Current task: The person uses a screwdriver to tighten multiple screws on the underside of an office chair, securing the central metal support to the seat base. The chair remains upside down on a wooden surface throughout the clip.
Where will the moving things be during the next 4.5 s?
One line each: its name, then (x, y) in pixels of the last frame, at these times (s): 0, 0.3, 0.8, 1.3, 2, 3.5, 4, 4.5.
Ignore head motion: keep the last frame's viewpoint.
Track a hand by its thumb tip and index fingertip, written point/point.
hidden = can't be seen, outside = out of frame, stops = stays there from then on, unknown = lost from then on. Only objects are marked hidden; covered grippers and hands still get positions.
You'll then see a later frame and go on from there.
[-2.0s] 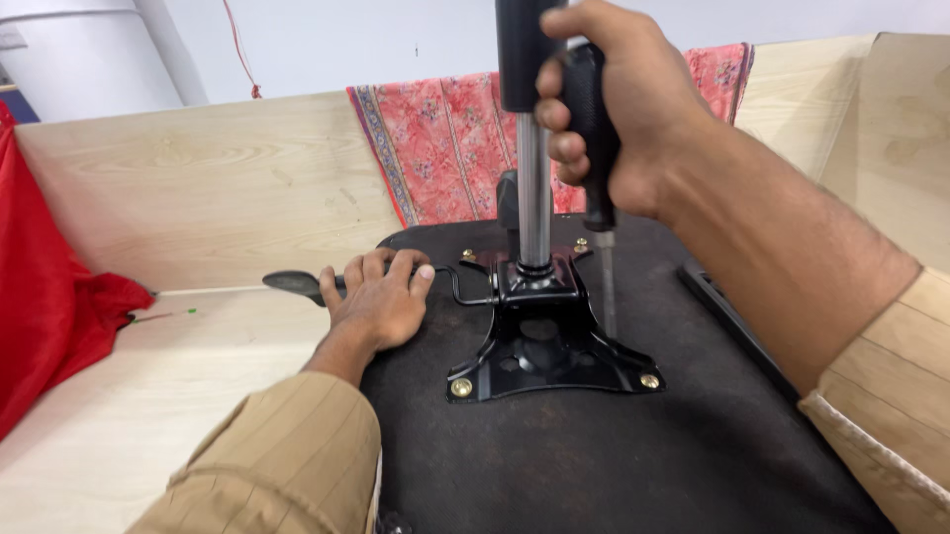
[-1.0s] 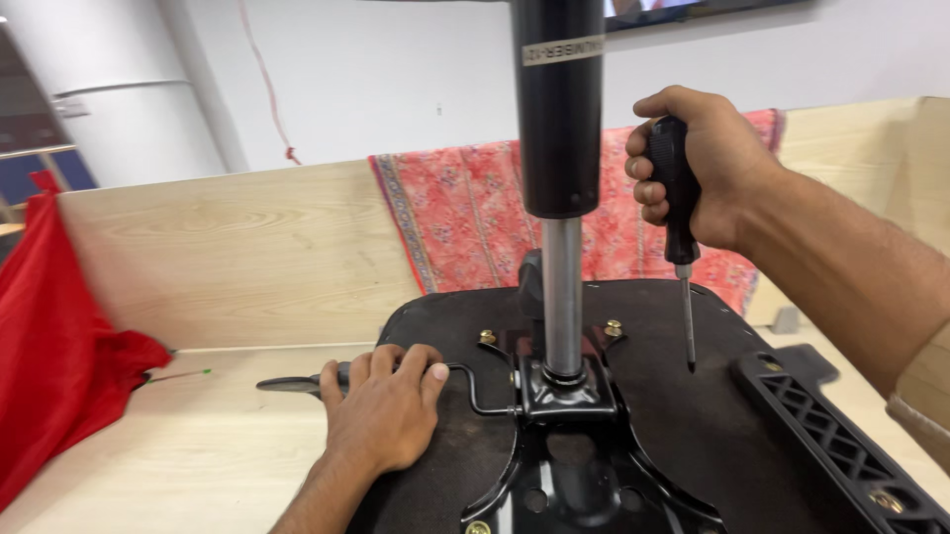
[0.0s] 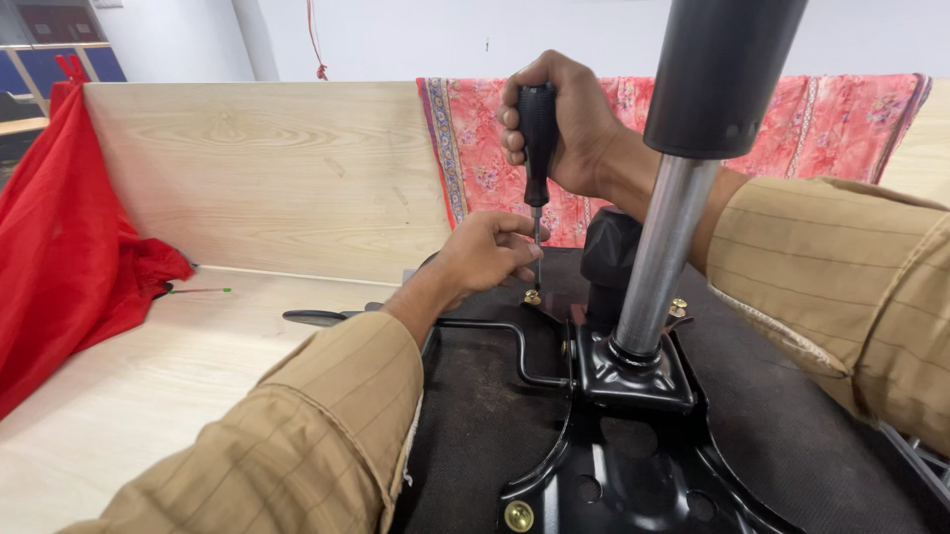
left hand: (536, 254)/(543, 240) (532, 243)/(535, 237) (527, 242)/(528, 241) (532, 241)/(534, 238) (541, 255)/(544, 255) (537, 243)/(547, 259) (539, 237)/(538, 241) (527, 234)/(538, 246)
right hand: (523, 72)/(514, 99) (524, 60)/(505, 84) (543, 62)/(499, 88) (540, 58)/(499, 85) (502, 102)/(524, 101) (516, 92)/(515, 111) (494, 113)/(527, 124) (535, 94)/(499, 109)

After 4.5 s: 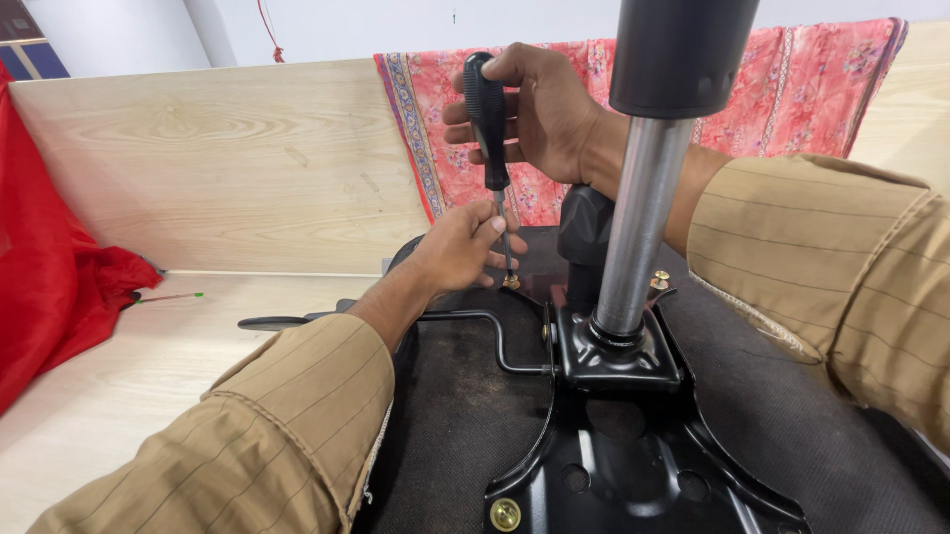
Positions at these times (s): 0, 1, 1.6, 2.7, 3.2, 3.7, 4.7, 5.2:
left hand: (500, 219)/(513, 230) (505, 216)/(515, 226) (513, 230)/(511, 239) (506, 222)/(502, 236) (512, 226)/(504, 233) (510, 222)/(517, 231) (505, 223)/(511, 239) (518, 232)/(502, 244)
right hand: (492, 70)/(458, 89) (490, 61)/(458, 83) (454, 81)/(475, 104) (468, 69)/(449, 92) (453, 89)/(474, 103) (489, 41)/(447, 81) (494, 29)/(449, 95) (453, 74)/(466, 103)

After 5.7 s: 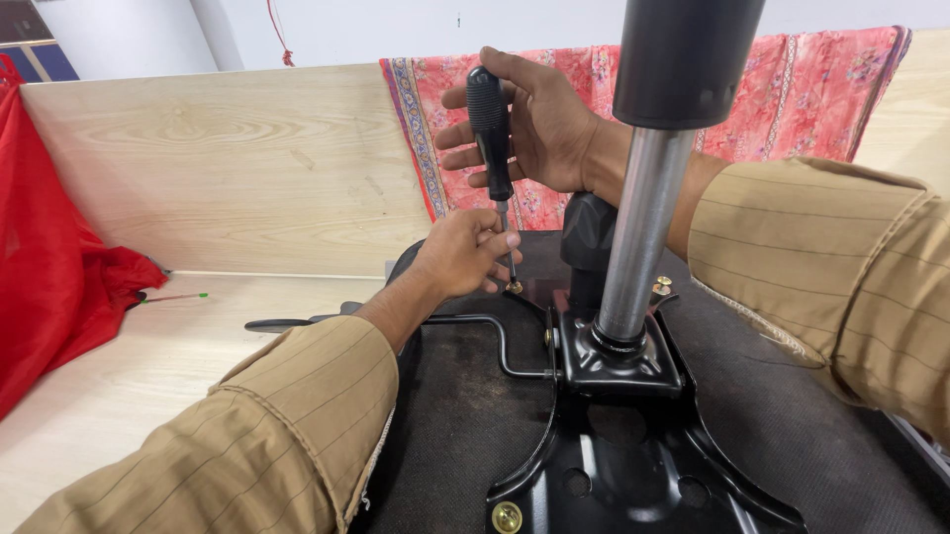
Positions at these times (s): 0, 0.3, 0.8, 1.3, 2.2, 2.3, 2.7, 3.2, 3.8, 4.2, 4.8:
left hand: (516, 234)/(503, 253) (518, 234)/(506, 249) (518, 235)/(509, 257) (516, 235)/(523, 249) (517, 237)/(522, 247) (519, 237)/(521, 246) (520, 236)/(514, 254) (518, 238)/(525, 246) (517, 236)/(514, 238) (515, 237)/(519, 223) (517, 231)/(512, 225)
right hand: (491, 50)/(447, 102) (480, 60)/(466, 110) (470, 70)/(470, 107) (497, 43)/(450, 111) (497, 35)/(451, 104) (489, 44)/(458, 110) (482, 53)/(480, 123) (496, 45)/(470, 99) (512, 31)/(472, 102) (489, 63)/(471, 87) (481, 67)/(463, 84)

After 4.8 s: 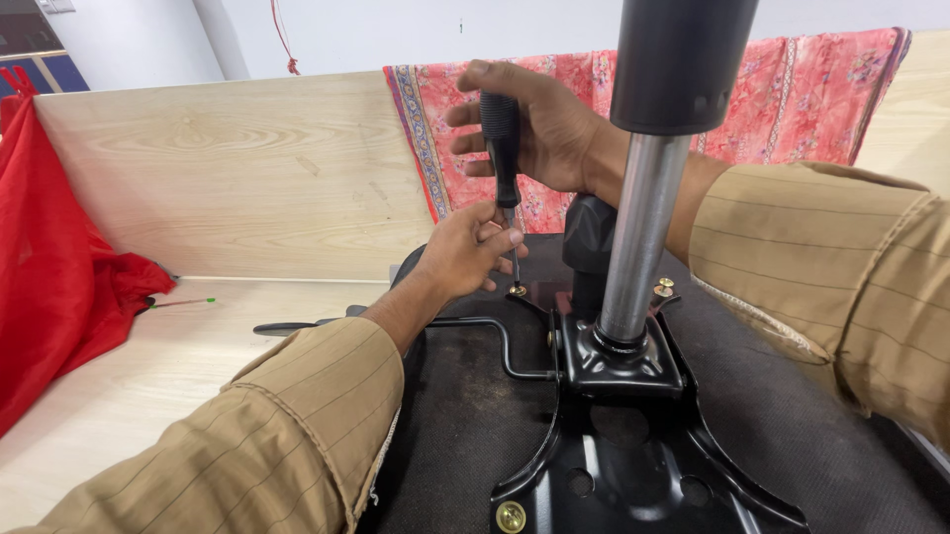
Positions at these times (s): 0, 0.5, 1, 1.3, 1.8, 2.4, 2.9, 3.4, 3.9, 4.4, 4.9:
left hand: (519, 235)/(514, 229) (533, 235)/(520, 210) (525, 189)/(515, 194) (528, 192)/(529, 197) (522, 185)/(530, 196) (520, 195)/(518, 182) (524, 200)/(531, 195) (525, 196)/(512, 181) (532, 196)/(527, 195) (526, 195)/(530, 196) (520, 193)/(513, 186)
right hand: (481, 74)/(464, 91) (481, 112)/(469, 92) (470, 122)/(494, 102) (502, 34)/(473, 82) (483, 69)/(489, 105) (501, 57)/(491, 102) (493, 56)/(468, 89) (496, 51)/(482, 65) (490, 63)/(479, 99) (501, 77)/(448, 76) (497, 73)/(472, 74)

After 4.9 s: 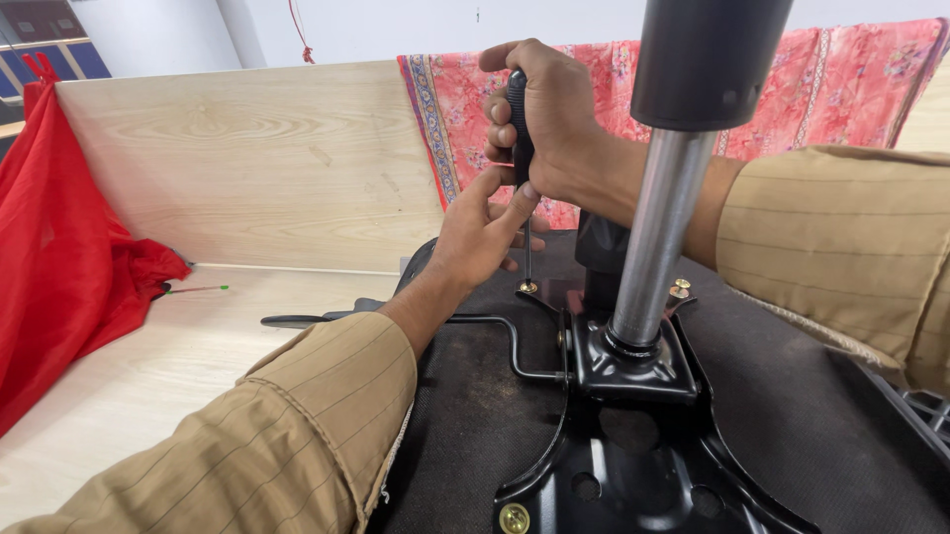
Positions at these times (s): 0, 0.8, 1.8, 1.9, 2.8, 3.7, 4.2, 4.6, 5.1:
left hand: (534, 188)/(527, 181) (532, 187)/(533, 188) (535, 191)/(536, 201) (538, 193)/(540, 204) (540, 190)/(530, 180) (534, 193)/(535, 186) (534, 190)/(532, 183) (536, 190)/(536, 190) (543, 191)/(534, 193)
right hand: (513, 62)/(486, 64) (481, 71)/(449, 81) (498, 66)/(458, 106) (497, 71)/(436, 92) (499, 59)/(480, 62) (504, 73)/(528, 111) (502, 64)/(505, 101) (503, 62)/(479, 107) (508, 71)/(519, 114)

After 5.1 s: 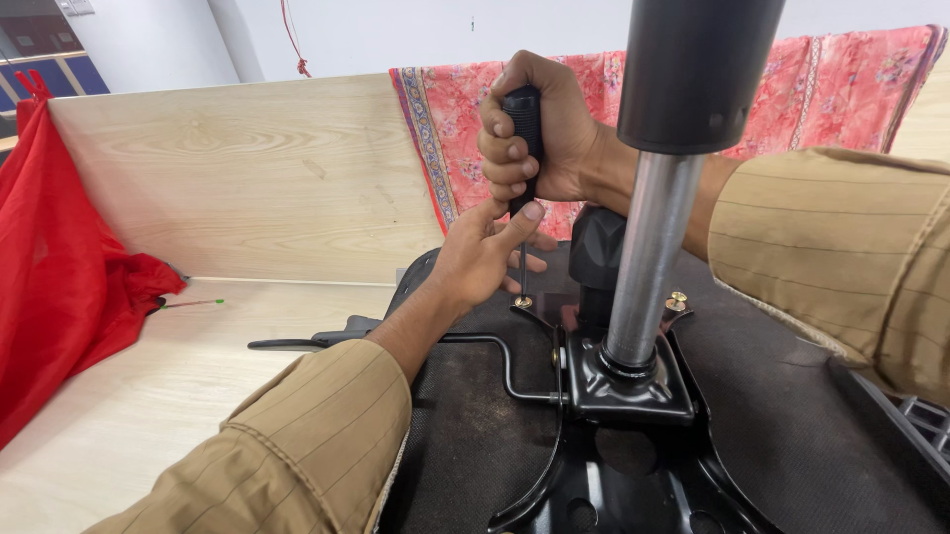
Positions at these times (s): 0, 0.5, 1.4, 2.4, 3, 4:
left hand: (540, 204)/(532, 204) (532, 210)/(549, 213) (558, 208)/(547, 209) (529, 211)/(543, 215) (554, 207)/(545, 203) (537, 210)/(543, 217)
right hand: (503, 86)/(514, 129) (498, 94)/(499, 129) (506, 90)/(482, 133) (491, 94)/(477, 99) (503, 84)/(495, 133) (478, 90)/(498, 125)

